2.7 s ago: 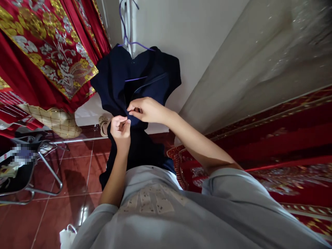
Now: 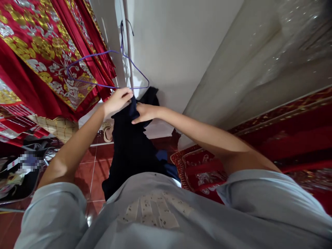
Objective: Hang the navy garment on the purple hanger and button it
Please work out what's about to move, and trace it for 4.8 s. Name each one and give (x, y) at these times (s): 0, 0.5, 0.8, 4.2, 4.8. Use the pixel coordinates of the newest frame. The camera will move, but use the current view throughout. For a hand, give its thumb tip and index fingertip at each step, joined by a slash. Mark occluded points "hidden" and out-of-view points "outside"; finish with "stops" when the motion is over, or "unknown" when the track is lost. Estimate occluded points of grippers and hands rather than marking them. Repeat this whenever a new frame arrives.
navy garment: (132, 135) (136, 131) (130, 130) (128, 119) (128, 116)
purple wire hanger: (117, 64) (117, 64) (117, 64) (125, 45) (128, 56)
left hand: (132, 96)/(131, 100) (128, 114)/(120, 119) (115, 113)/(113, 114) (111, 99)/(108, 95) unknown

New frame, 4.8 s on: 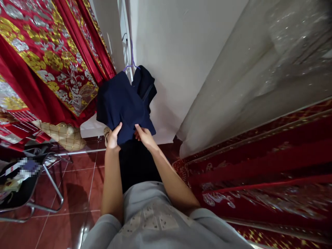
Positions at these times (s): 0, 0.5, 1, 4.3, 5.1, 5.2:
navy garment: (131, 121) (128, 127) (139, 122) (137, 137) (135, 133) (135, 132)
purple wire hanger: (132, 66) (132, 66) (132, 66) (132, 66) (145, 62) (142, 62)
right hand: (134, 122)/(134, 134) (138, 132)/(139, 137) (135, 131)/(136, 137) (148, 84)/(153, 86) (153, 91)/(160, 95) (151, 92)/(158, 96)

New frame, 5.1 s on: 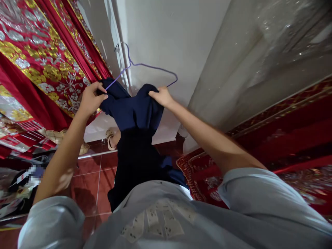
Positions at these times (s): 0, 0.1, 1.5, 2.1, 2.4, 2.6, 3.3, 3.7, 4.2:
navy garment: (135, 135) (135, 134) (139, 123) (121, 144) (119, 142) (130, 136) (133, 130) (133, 127) (134, 126)
purple wire hanger: (135, 71) (133, 72) (127, 65) (109, 94) (105, 107) (102, 90) (123, 71) stops
left hand: (107, 96)/(106, 93) (108, 89)/(108, 85) (107, 92)/(113, 79) (109, 100)/(110, 97) (102, 109)/(103, 107) (93, 90)/(89, 84) (125, 101)/(123, 92) (129, 120)/(124, 113) (129, 130)/(128, 125)
right hand: (149, 94)/(156, 97) (147, 95)/(153, 99) (174, 65)/(165, 71) (127, 144)/(114, 137) (136, 110)/(136, 105) (149, 81)/(148, 94) (168, 72)/(167, 76) (133, 118)/(137, 126) (141, 118)/(140, 123)

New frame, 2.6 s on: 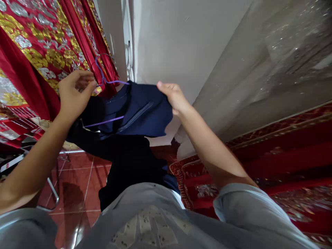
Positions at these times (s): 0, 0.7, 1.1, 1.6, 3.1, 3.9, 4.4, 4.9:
navy garment: (130, 135) (133, 129) (133, 127) (133, 125) (125, 104) (142, 119) (147, 115) (135, 120)
purple wire hanger: (106, 84) (130, 68) stops
left hand: (98, 83)/(93, 75) (130, 99)/(128, 89) (129, 118)/(125, 111) (128, 128)/(128, 124) (123, 130)/(126, 132) (151, 152)/(154, 155) (138, 93)/(140, 91) (90, 76)/(93, 81)
right hand: (157, 81)/(154, 94) (176, 74)/(174, 78) (134, 117)/(137, 126) (142, 118)/(140, 123) (113, 102)/(113, 111) (140, 77)/(141, 87) (145, 84)/(144, 95) (140, 116)/(142, 123)

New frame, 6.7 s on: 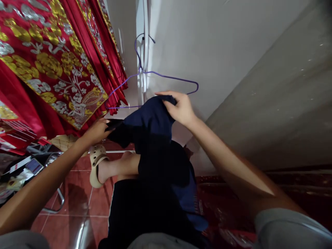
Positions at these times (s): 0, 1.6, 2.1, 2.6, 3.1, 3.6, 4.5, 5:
navy garment: (156, 145) (164, 132) (169, 132) (147, 165) (150, 132) (143, 142) (148, 142) (149, 141)
purple wire hanger: (145, 80) (141, 71) (118, 71) (137, 115) (146, 57) (148, 71) stops

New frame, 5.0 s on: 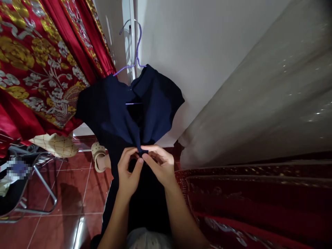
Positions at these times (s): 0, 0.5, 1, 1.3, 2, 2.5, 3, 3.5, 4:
navy garment: (137, 140) (133, 142) (133, 135) (136, 139) (134, 139) (130, 137) (126, 134) (125, 136) (129, 150)
left hand: (142, 158)/(141, 150) (137, 157)/(138, 156) (124, 158)/(123, 153) (134, 155)/(135, 155) (138, 153)/(140, 155) (135, 156)/(139, 157) (138, 87)/(134, 90) (73, 70)/(78, 80) (115, 122)/(117, 126)
right hand: (142, 154)/(140, 149) (137, 157)/(134, 153) (126, 155)/(122, 153) (137, 150)/(139, 152) (138, 149)/(136, 149) (140, 72)/(136, 75) (138, 86)/(136, 88) (134, 126)/(136, 130) (128, 144)/(125, 131)

